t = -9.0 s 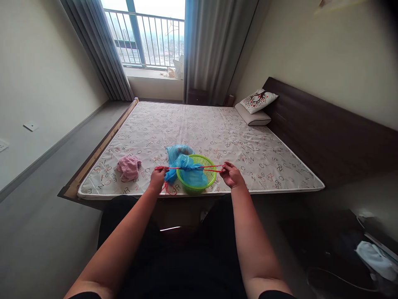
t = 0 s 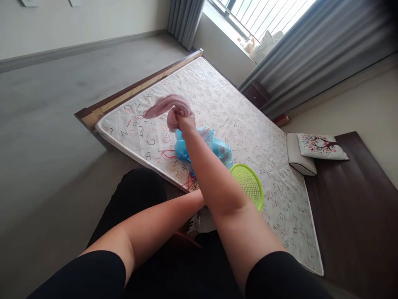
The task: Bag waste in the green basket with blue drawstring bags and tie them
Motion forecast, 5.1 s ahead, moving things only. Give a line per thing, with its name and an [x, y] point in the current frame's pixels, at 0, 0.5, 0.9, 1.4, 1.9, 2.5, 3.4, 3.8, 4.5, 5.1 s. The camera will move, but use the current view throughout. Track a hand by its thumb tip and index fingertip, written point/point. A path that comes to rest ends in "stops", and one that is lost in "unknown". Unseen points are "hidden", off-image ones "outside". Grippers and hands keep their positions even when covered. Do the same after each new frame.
green plastic mesh basket: hidden [235, 188] [247, 191] [271, 191] stops
blue drawstring bag: [220, 154] [220, 154] [220, 154] [220, 154] [220, 158] [230, 161] [232, 165] [230, 164] stops
pink cloth: [171, 109] [154, 127] stops
right hand: [171, 112]/[176, 110] [239, 169]/[242, 163] [251, 203]/[246, 202] [226, 193]/[220, 190] [208, 170]/[208, 170] [235, 170]/[236, 167] [239, 169]/[238, 172] [236, 170]/[235, 172] [234, 171]/[231, 171] [234, 171]/[231, 172]

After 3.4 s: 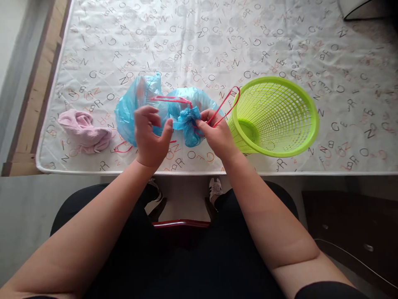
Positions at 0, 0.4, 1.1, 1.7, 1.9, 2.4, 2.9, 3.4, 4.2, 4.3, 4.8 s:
blue drawstring bag: [193, 114] [189, 115] [189, 116] [189, 116] [189, 116] [188, 115] [187, 115] [189, 116] [189, 118] stops
left hand: [174, 122]/[162, 112] [178, 121]/[173, 126] [177, 128]/[179, 120] [183, 133]/[182, 132] [181, 132]/[181, 132] [166, 121]/[167, 122] [177, 128]/[179, 125] [179, 130]/[180, 130] [183, 136]/[184, 137] [183, 137]/[185, 137] [182, 145]/[184, 144]
right hand: [193, 118]/[198, 122] [189, 122]/[195, 125] [188, 126]/[188, 128] [190, 125]/[189, 129] [186, 130]/[186, 127] [198, 121]/[197, 126] [190, 123]/[191, 126] [187, 124]/[191, 127] [190, 127]/[194, 128] [201, 115]/[202, 119] [224, 101]/[217, 102]

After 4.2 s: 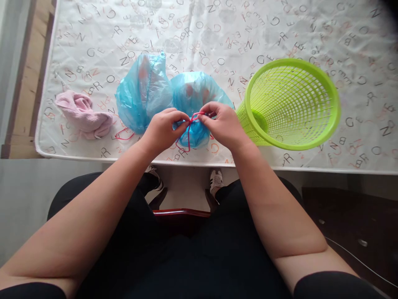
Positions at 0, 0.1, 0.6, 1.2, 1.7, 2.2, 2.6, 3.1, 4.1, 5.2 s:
blue drawstring bag: [195, 104] [196, 104] [195, 108] [196, 105] [197, 104] [196, 104] [196, 104] [194, 106] [195, 110] [193, 111]
left hand: [189, 123]/[190, 124] [189, 124]/[191, 125] [187, 133]/[189, 133] [187, 116]/[184, 118] [190, 120]/[191, 117] [190, 117]/[188, 119] [194, 123]/[188, 124] [192, 119]/[187, 126] [161, 93]/[160, 90] [191, 118]/[188, 117]
right hand: [197, 113]/[201, 115] [210, 101]/[210, 106] [238, 83]/[228, 86] [198, 107]/[208, 109] [192, 112]/[195, 116] [192, 116]/[194, 118] [190, 117]/[193, 119] [196, 119]/[195, 116] [205, 116]/[196, 117] [195, 120]/[198, 111]

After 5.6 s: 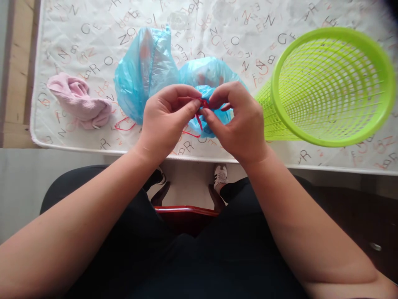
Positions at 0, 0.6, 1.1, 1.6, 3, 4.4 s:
left hand: [202, 101]/[199, 100] [207, 96]/[197, 100] [215, 104]/[202, 103] [212, 104]/[202, 104] [214, 106]/[202, 106] [198, 105]/[199, 108]
right hand: [201, 109]/[206, 107] [217, 102]/[214, 104] [213, 103]/[210, 109] [217, 101]/[212, 96] [215, 101]/[209, 105] [217, 103]/[211, 99]

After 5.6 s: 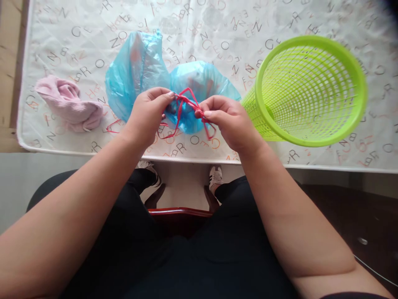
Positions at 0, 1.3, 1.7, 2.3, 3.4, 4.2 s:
blue drawstring bag: [197, 94] [195, 96] [194, 102] [194, 98] [199, 115] [202, 111]
left hand: [177, 90]/[172, 100] [188, 101]/[179, 86] [157, 78]/[144, 79] [163, 76]/[157, 93] [126, 79]/[106, 56] [186, 128]/[181, 108]
right hand: [201, 108]/[206, 118] [203, 96]/[205, 104] [202, 99]/[203, 106] [201, 98]/[203, 101] [203, 104]/[202, 122] [212, 103]/[203, 99]

